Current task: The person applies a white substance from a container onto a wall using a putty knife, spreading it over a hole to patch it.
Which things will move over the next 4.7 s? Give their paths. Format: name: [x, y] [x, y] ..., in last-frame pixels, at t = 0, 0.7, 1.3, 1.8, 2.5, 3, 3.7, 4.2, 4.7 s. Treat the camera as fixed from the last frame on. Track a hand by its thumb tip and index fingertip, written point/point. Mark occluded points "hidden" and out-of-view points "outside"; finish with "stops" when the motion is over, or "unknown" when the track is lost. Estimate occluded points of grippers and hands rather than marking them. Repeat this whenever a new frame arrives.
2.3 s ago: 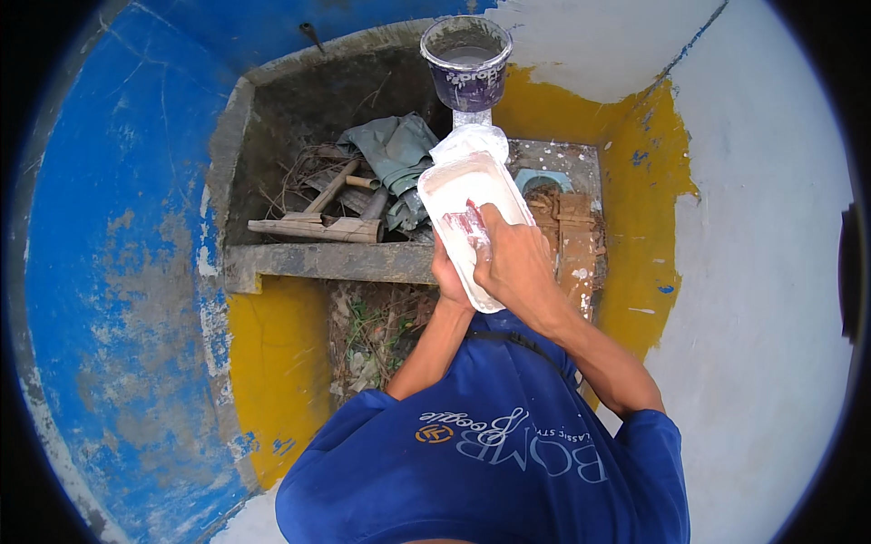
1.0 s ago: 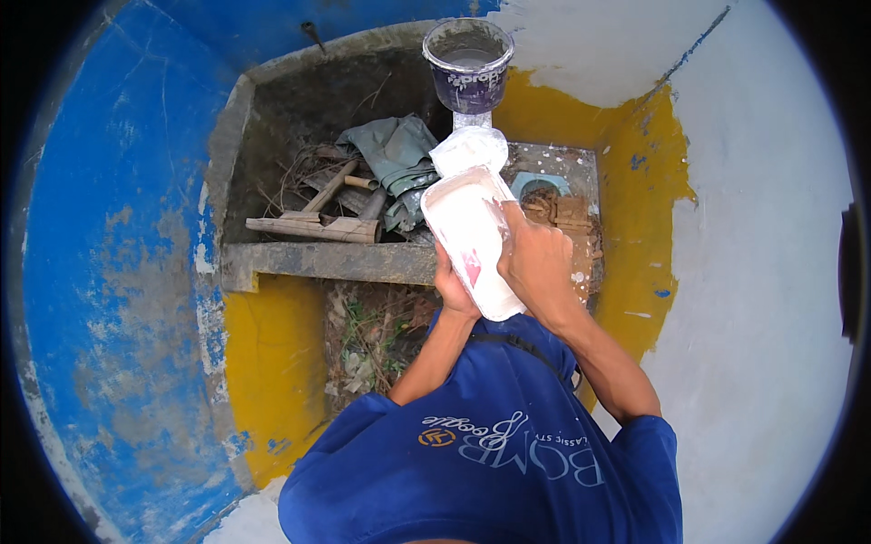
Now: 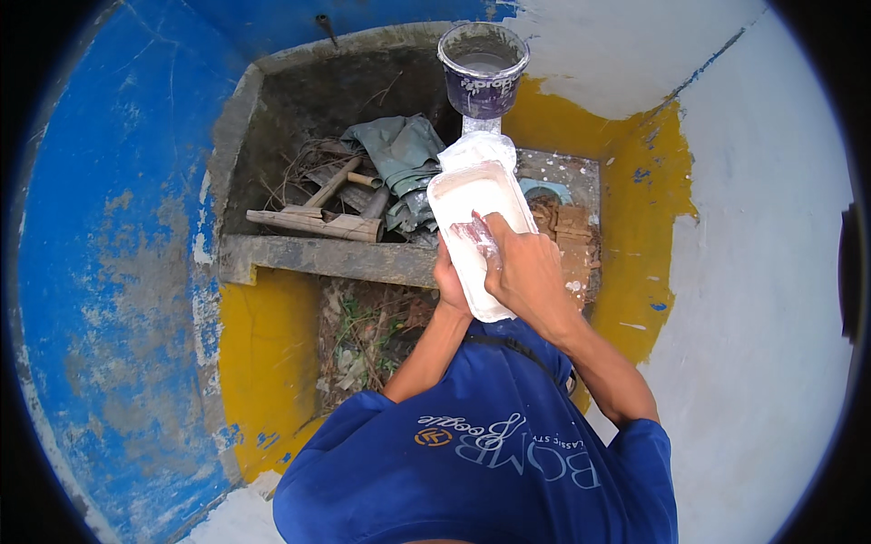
red plastic putty scraper: [476, 235] [480, 228] [475, 227] [499, 223] [477, 230] [481, 225] [479, 224] [503, 199] [484, 226]
right hand: [500, 249]/[495, 222] [498, 244]/[498, 215] [496, 244]/[495, 206] [512, 241]/[510, 219] [501, 244]/[498, 217] [500, 245]/[498, 210] [495, 243]/[499, 218] [514, 222]/[512, 188] [502, 247]/[498, 218]

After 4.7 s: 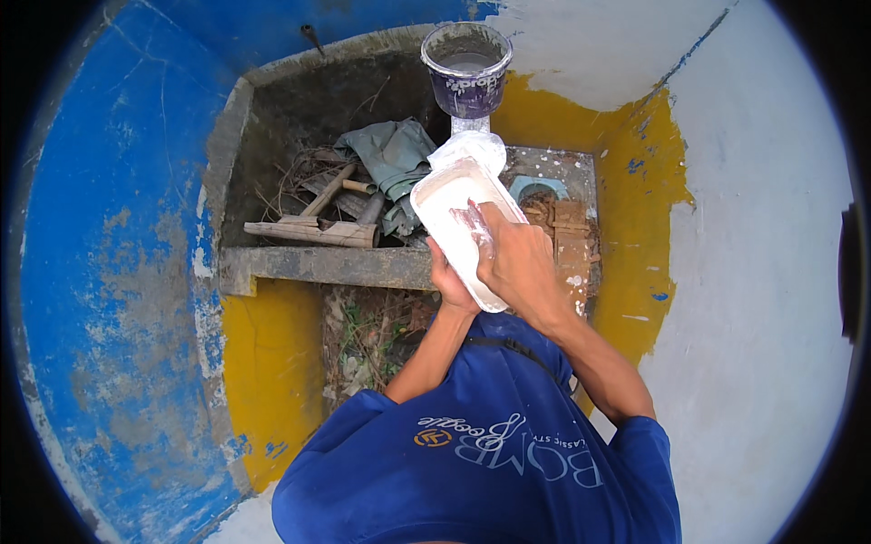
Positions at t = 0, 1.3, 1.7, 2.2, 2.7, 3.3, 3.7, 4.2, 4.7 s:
rectangular plastic tray of white putty: [471, 230] [469, 229] [468, 229] [474, 233] [471, 227] [468, 229] [465, 229] [474, 234] [482, 244]
red plastic putty scraper: [474, 224] [471, 212] [463, 221] [492, 202] [470, 224] [475, 211] [471, 219] [468, 225] [501, 211]
right hand: [493, 245]/[487, 216] [487, 235]/[485, 210] [483, 240]/[482, 208] [506, 222]/[499, 191] [487, 241]/[481, 209] [489, 236]/[487, 210] [489, 238]/[486, 213] [490, 240]/[491, 215] [511, 231]/[508, 198]

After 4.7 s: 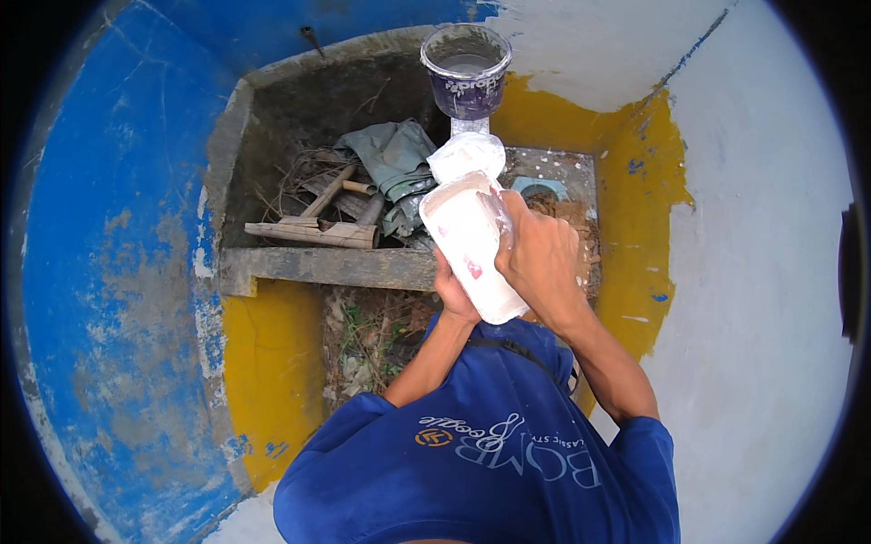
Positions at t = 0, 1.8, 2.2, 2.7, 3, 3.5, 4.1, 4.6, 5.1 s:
rectangular plastic tray of white putty: [480, 246] [468, 245] [474, 244] [496, 246] stops
red plastic putty scraper: [498, 214] [469, 219] [480, 216] [521, 231] [513, 237] [498, 226] [496, 211] [493, 204] [499, 219]
left hand: [434, 246]/[470, 215] [426, 246]/[456, 211] [429, 243]/[460, 211] [459, 245]/[493, 221] [463, 247]/[495, 223] [462, 244]/[488, 219] [452, 235]/[483, 209] [452, 236]/[477, 204] [435, 243]/[476, 218]
right hand: [509, 233]/[505, 200] [485, 237]/[486, 207] [494, 240]/[491, 205] [532, 251]/[527, 222] [525, 258]/[527, 226] [513, 247]/[513, 223] [507, 239]/[510, 216] [501, 237]/[505, 205] [514, 238]/[509, 210]

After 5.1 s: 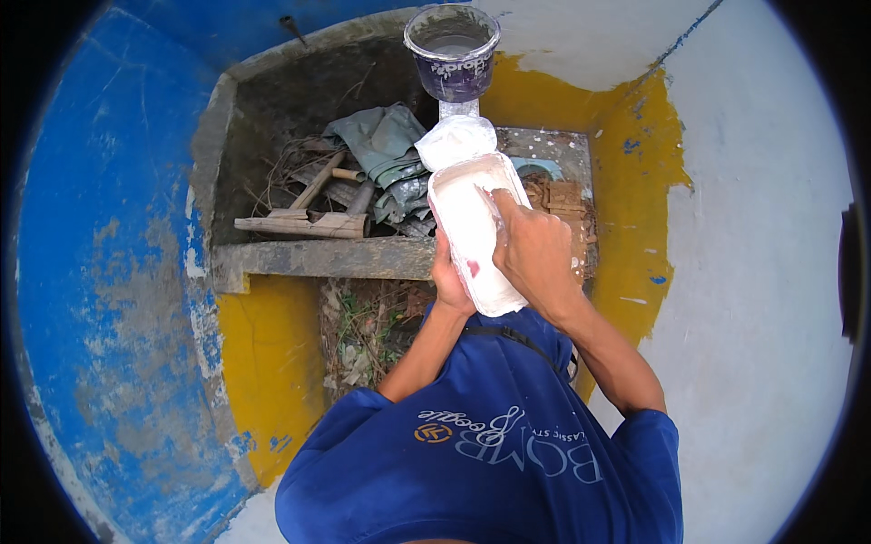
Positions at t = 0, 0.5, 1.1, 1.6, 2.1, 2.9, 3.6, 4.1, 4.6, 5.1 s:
red plastic putty scraper: [490, 208] [481, 219] [493, 209] [491, 215] [475, 215] [509, 201] [488, 212] [488, 202] [482, 203] [474, 215]
left hand: [425, 233]/[467, 206] [435, 228]/[465, 202] [438, 225]/[472, 197] [450, 229]/[471, 198] [443, 228]/[469, 200] unknown
right hand: [506, 227]/[500, 198] [494, 244]/[491, 214] [502, 236]/[503, 205] [501, 243]/[502, 207] [493, 241]/[492, 202] [521, 226]/[520, 192] [501, 235]/[500, 207] [501, 227]/[502, 197] [496, 232]/[495, 196] [490, 236]/[492, 206]

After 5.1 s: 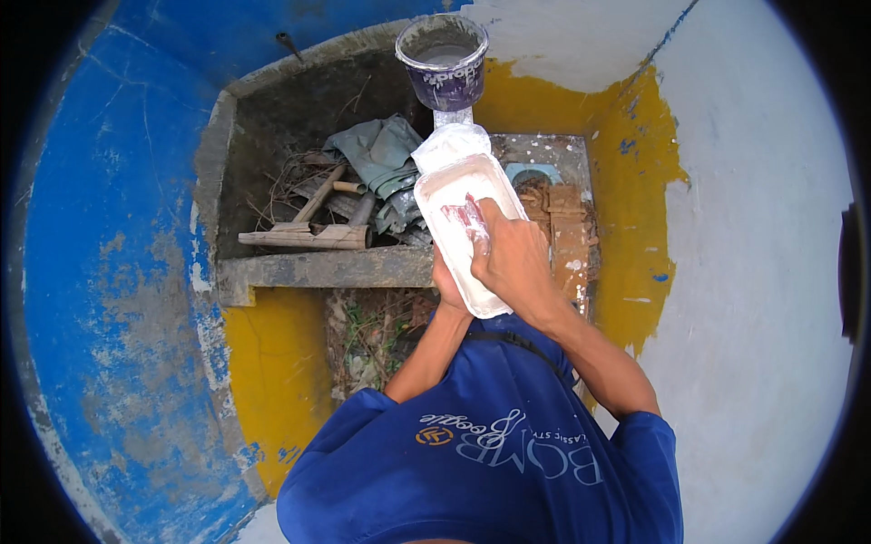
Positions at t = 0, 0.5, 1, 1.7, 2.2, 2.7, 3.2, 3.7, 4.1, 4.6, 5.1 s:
rectangular plastic tray of white putty: [472, 231] [477, 231] [479, 239] [482, 227] [484, 224] [481, 222] [489, 232] [535, 255] [587, 286] [635, 341] [658, 370]
red plastic putty scraper: [467, 220] [464, 232] [488, 202] [479, 223] [480, 222] [472, 220] [513, 200] [614, 268] [669, 331] [682, 418] [701, 461]
left hand: [447, 243]/[462, 207] [442, 241]/[461, 208] [436, 236]/[467, 206] [443, 230]/[470, 200] [440, 227]/[475, 197] [439, 225]/[471, 196] [444, 229]/[481, 198] [505, 231]/[542, 223] [577, 257]/[606, 261] [639, 322]/[654, 326] [660, 352]/[670, 353]
right hand: [483, 240]/[483, 210] [485, 247]/[486, 219] [503, 225]/[500, 191] [498, 241]/[494, 214] [501, 243]/[496, 205] [494, 236]/[495, 204] [527, 224]/[529, 189] [618, 283]/[634, 267] [671, 346]/[682, 337] [673, 432]/[678, 424] [685, 481]/[698, 471]

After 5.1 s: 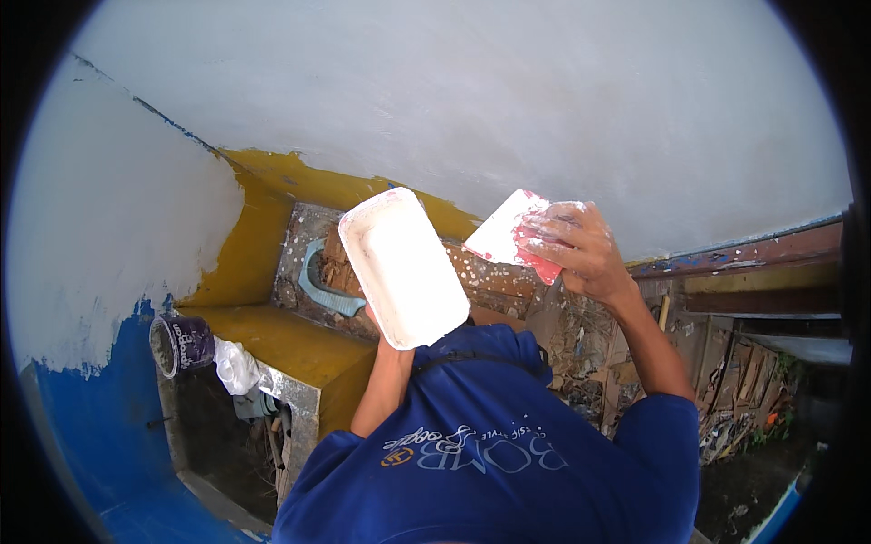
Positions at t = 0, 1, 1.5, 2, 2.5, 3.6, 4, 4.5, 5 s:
rectangular plastic tray of white putty: [404, 268] [354, 260] [342, 249] [343, 244] [345, 240] [340, 253] [351, 253] [349, 243] [332, 239]
red plastic putty scraper: [520, 235] [332, 276] [321, 254] [335, 244] [358, 227] [331, 231] [333, 226] [342, 223] [313, 233]
left hand: [367, 276]/[398, 242] [319, 273]/[345, 249] [309, 254]/[336, 233] unknown
right hand: [554, 259]/[528, 246] [342, 283]/[342, 269] [330, 264]/[336, 253] [340, 256]/[345, 248] [357, 222]/[358, 219] [340, 245]/[345, 238] [341, 234]/[345, 222] [354, 226]/[355, 218] [330, 231]/[328, 222]

